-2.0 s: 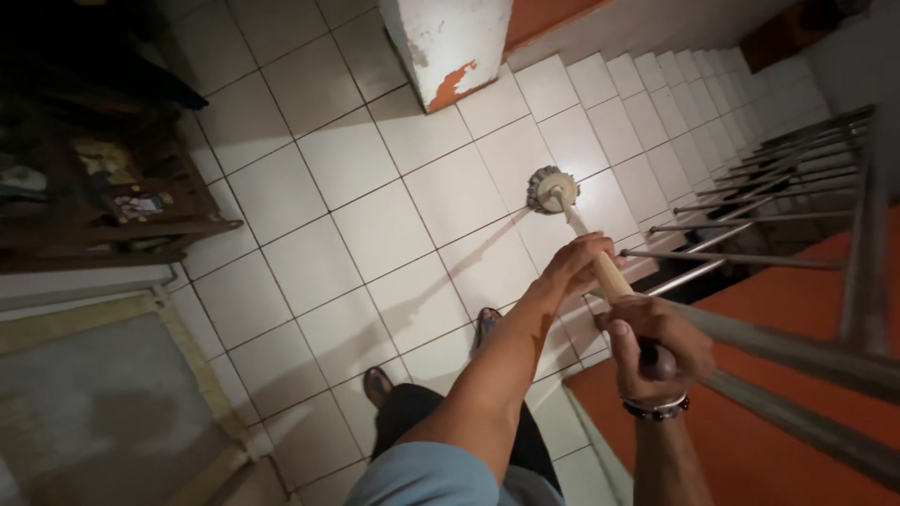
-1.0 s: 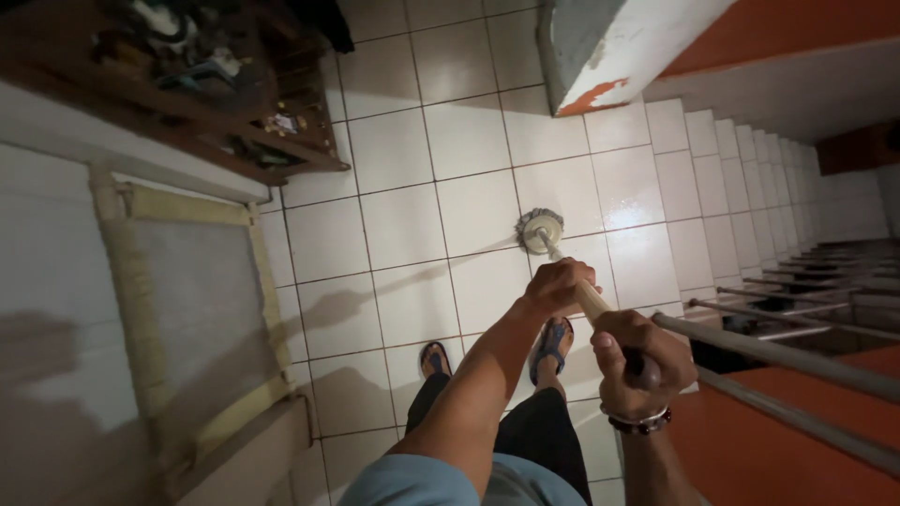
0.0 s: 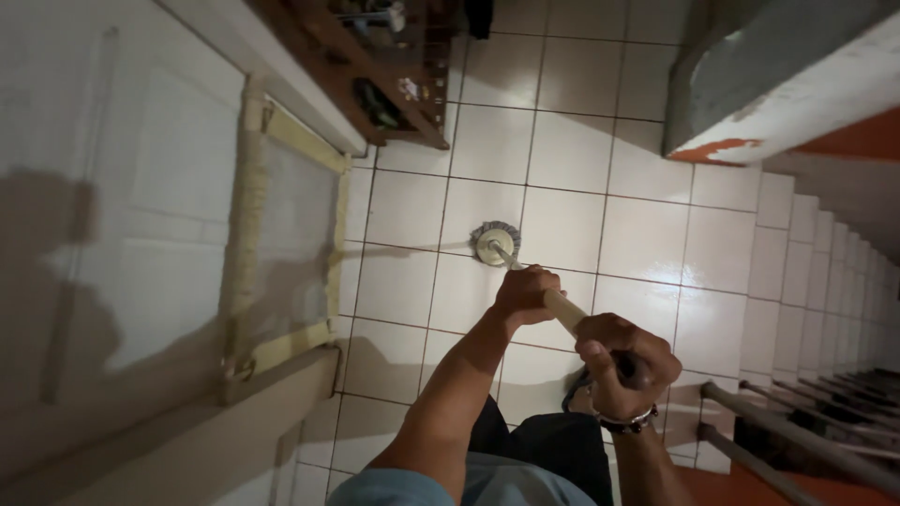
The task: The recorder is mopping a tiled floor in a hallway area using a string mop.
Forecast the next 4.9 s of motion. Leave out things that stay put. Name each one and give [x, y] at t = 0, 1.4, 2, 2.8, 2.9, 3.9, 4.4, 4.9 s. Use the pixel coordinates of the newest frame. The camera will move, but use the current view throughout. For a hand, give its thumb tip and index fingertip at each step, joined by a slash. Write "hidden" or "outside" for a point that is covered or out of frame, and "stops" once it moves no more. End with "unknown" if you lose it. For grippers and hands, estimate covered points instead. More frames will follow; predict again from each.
round string mop with cream handle: [499, 250] [349, 231] [399, 258] [537, 296] [558, 298] [718, 329] [822, 359] [886, 379]
left hand: [562, 298]/[551, 296] [398, 263]/[390, 246] [437, 285]/[427, 277] [576, 311]/[561, 307] [595, 317]/[583, 311] [739, 359]/[737, 356] [827, 412]/[807, 399] [856, 434]/[832, 419]
right hand: [592, 335]/[593, 348] [378, 260]/[380, 263] [449, 299]/[451, 297] [648, 329]/[645, 338] [683, 335]/[679, 347] outside outside outside

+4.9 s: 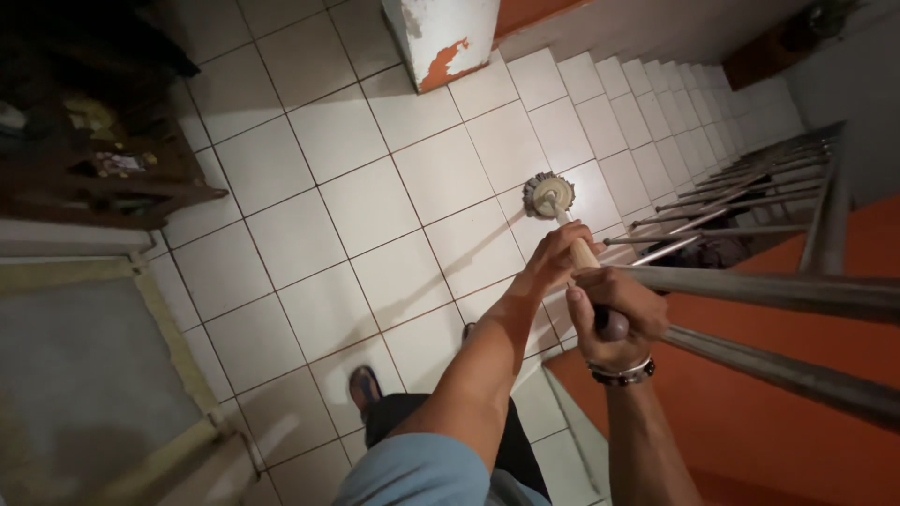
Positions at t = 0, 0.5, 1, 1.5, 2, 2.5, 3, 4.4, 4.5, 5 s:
round string mop with cream handle: [554, 202] [465, 238] [345, 291] [255, 331] [167, 385] [107, 418] [109, 404] [415, 300] [442, 294] [517, 276]
left hand: [605, 250]/[589, 248] [528, 267]/[517, 256] [438, 301]/[431, 297] [358, 327]/[350, 327] [279, 353]/[273, 357] [234, 383]/[223, 382] [220, 379]/[212, 389] [509, 305]/[495, 309] [532, 306]/[518, 308] [587, 303]/[574, 299]
right hand: [579, 283]/[586, 298] [454, 328]/[462, 331] [326, 388]/[330, 393] [212, 445]/[215, 446] [132, 469]/[143, 475] outside [121, 486]/[129, 484] [523, 375]/[528, 388] [553, 375]/[554, 387] [597, 375]/[604, 386]

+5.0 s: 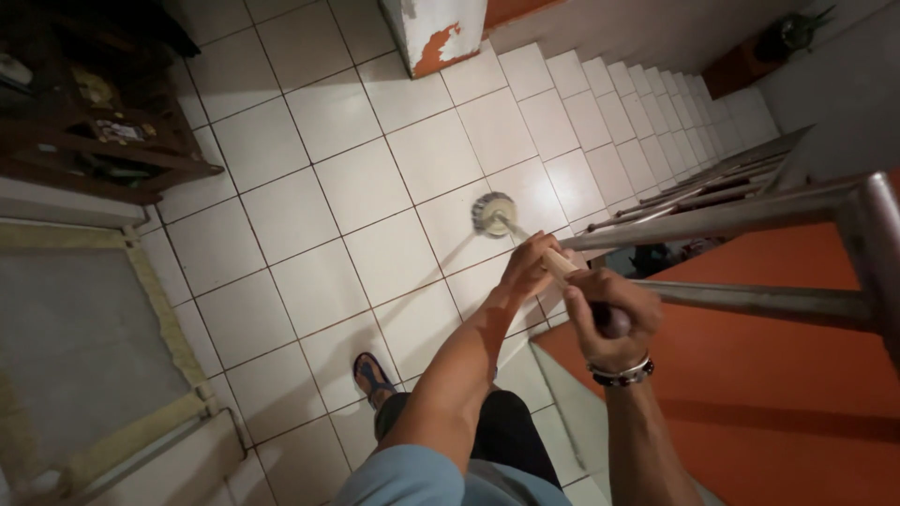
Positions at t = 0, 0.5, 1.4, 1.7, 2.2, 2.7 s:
round string mop with cream handle: [501, 219] [542, 217] [329, 320] [266, 341] [168, 387] [128, 417]
left hand: [568, 257]/[556, 254] [572, 243]/[574, 241] [387, 337]/[388, 326] [351, 345]/[348, 334] [269, 368]/[257, 360] [211, 396]/[209, 370]
right hand: [572, 283]/[578, 292] [561, 298]/[574, 307] [271, 425]/[277, 432] [204, 453]/[212, 454] [128, 463]/[143, 465] [115, 468]/[121, 459]

